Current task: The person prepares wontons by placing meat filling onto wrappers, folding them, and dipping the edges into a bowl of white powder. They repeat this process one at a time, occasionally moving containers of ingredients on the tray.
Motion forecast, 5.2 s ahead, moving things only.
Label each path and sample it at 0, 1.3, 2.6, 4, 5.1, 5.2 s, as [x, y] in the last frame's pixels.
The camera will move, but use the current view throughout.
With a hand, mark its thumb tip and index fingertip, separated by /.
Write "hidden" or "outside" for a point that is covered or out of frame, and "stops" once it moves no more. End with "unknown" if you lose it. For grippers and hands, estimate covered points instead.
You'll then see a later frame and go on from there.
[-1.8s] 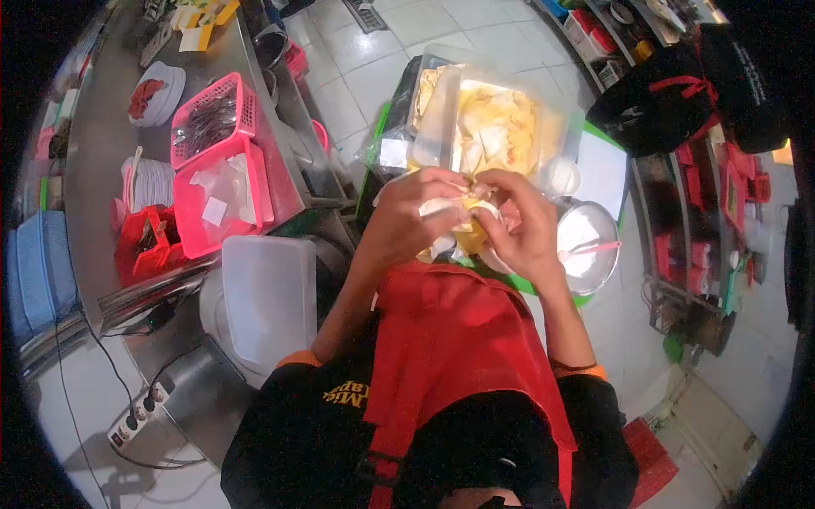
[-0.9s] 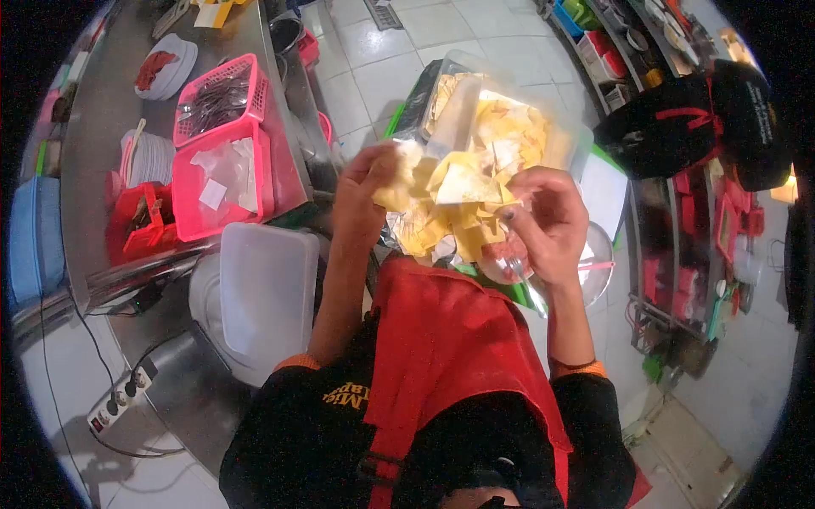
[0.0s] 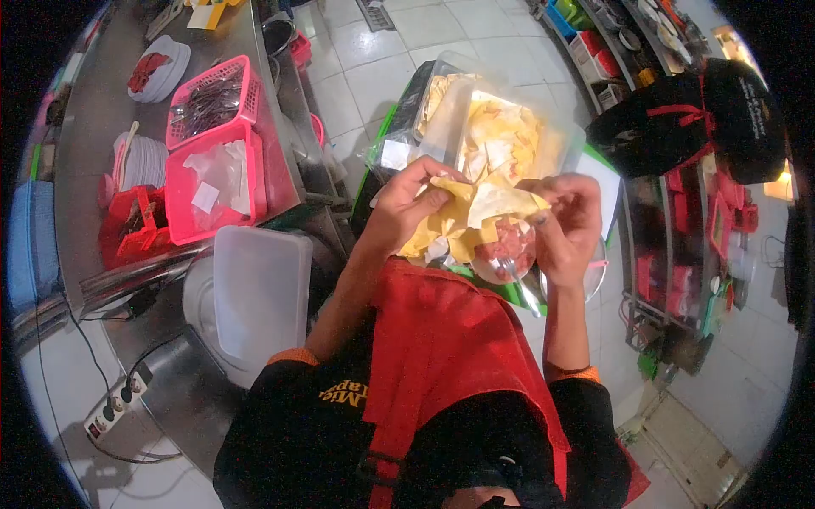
yellow wonton wrapper: [499, 201] [573, 196] [487, 119] hidden hidden hidden
yellow wonton wrapper: [446, 191] [406, 177] [392, 175] [463, 197] [491, 213] [491, 212]
left hand: [448, 190]/[455, 183] [382, 181]/[392, 168] [385, 165]/[405, 161] [474, 197]/[475, 198] [484, 208]/[482, 208] [483, 209]/[480, 210]
right hand: [529, 208]/[549, 179] [631, 204]/[656, 163] [505, 128]/[488, 105] [569, 209]/[565, 201] [530, 236]/[509, 214] [529, 235]/[506, 212]

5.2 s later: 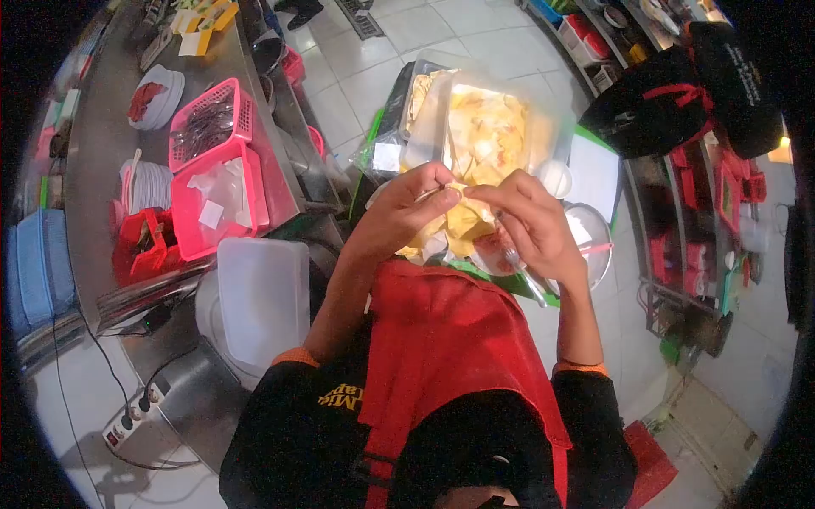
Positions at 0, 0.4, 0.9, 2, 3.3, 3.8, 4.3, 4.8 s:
yellow wonton wrapper: [465, 199] [464, 200] [471, 199] [418, 181] hidden hidden hidden hidden
left hand: [456, 196]/[456, 197] [453, 193]/[450, 188] [466, 206]/[458, 186] [414, 187]/[413, 157] unknown
right hand: [507, 217]/[478, 195] [507, 198]/[497, 186] [485, 204]/[489, 168] [445, 178]/[438, 142] unknown

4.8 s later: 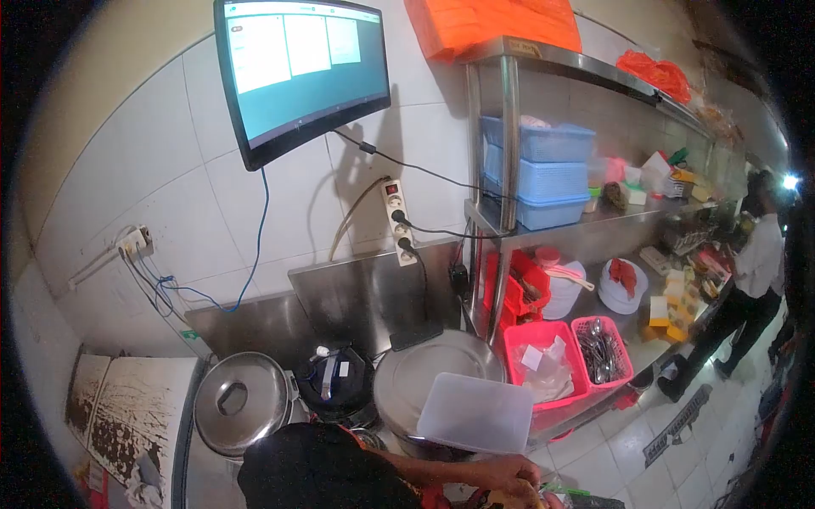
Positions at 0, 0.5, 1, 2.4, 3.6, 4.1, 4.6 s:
left hand: [530, 497]/[530, 489] [531, 490]/[539, 485] [534, 488]/[541, 485] [536, 502]/[548, 495] [530, 507]/[529, 503] outside/[528, 505] outside/[526, 507]
right hand: outside/[517, 507] [535, 495]/[543, 486] [536, 482]/[547, 472] outside/[549, 508] outside/[547, 503] outside/[546, 504] outside

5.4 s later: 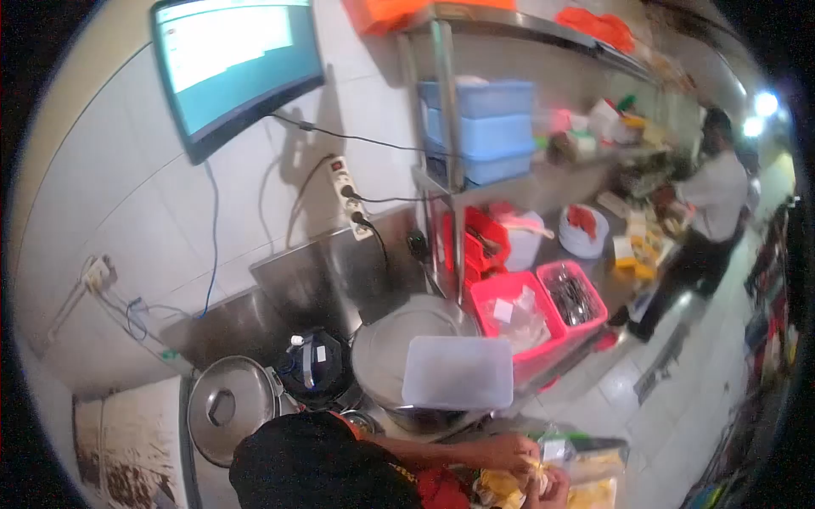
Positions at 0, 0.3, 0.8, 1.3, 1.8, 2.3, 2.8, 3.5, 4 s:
clear tub of folded wontons: [591, 495] [591, 495] [591, 495] [591, 495] [591, 495] [610, 502] outside outside outside
pink plastic spoon: outside outside outside outside outside outside outside outside [611, 508]
yellow wonton wrapper: [535, 468] [538, 474] [587, 508] outside [568, 499] hidden hidden hidden hidden
left hand: [535, 470]/[532, 464] [534, 480]/[536, 475] [585, 505]/[585, 500] [525, 493]/[531, 488] [528, 472]/[532, 468] outside/[568, 507] [554, 506]/[570, 504] [530, 478]/[539, 472] [522, 471]/[531, 466]
right hand: [535, 475]/[548, 467] [539, 485]/[551, 478] outside outside [579, 505]/[591, 500] outside outside outside outside

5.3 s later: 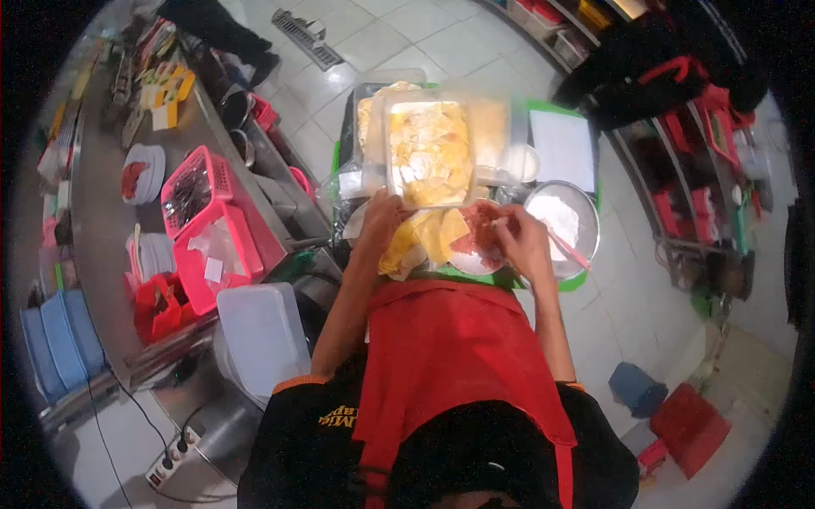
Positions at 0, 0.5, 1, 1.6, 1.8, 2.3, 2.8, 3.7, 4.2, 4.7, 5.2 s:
clear tub of folded wontons: [429, 153] [489, 150] [492, 134] [485, 128] stops
empty clear plastic tub: [378, 145] [378, 145] [393, 155] [393, 133] stops
stack of yellow wonton wrappers: [411, 242] [411, 242] [411, 242] [411, 242] [411, 242] [411, 242] [411, 242] [389, 229] stops
left hand: [402, 198]/[400, 190] [424, 203]/[416, 181] [359, 193]/[360, 188] [366, 173]/[364, 166] [362, 190]/[357, 183] [378, 236]/[361, 217] [390, 243]/[367, 225] [396, 237]/[361, 227] [399, 238]/[374, 222] [384, 240]/[374, 227] [367, 229]/[371, 223]
right hand: [502, 222]/[504, 209] [515, 204]/[510, 185] [521, 169]/[519, 157] [522, 181]/[542, 163] [522, 202]/[537, 182] [461, 240]/[457, 225] [470, 167]/[466, 142] [397, 248]/[406, 217] [399, 249]/[407, 221] [399, 247]/[404, 222] [376, 242]/[382, 220]

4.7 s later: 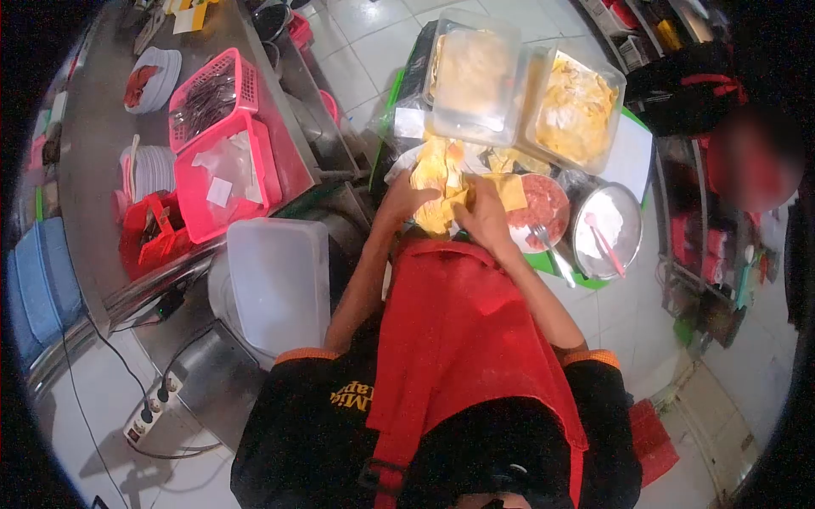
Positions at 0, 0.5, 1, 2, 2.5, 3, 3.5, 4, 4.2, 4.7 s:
stack of yellow wonton wrappers: [438, 186] [447, 182] [465, 189] [437, 224] [407, 233] [370, 282] [347, 270] [319, 314] [315, 322] [305, 312]
left hand: [446, 194]/[431, 176] [437, 179]/[437, 172] [458, 183]/[444, 155] [391, 152]/[443, 154] [405, 198]/[427, 175] [362, 229]/[375, 197] unknown
right hand: [455, 205]/[466, 178] [443, 195]/[450, 171] [472, 198]/[466, 164] [460, 212]/[437, 176] [432, 200]/[416, 168] [368, 227]/[348, 215] [370, 207]/[350, 204] [345, 224]/[327, 224] [339, 231]/[321, 232] [343, 215]/[325, 216]

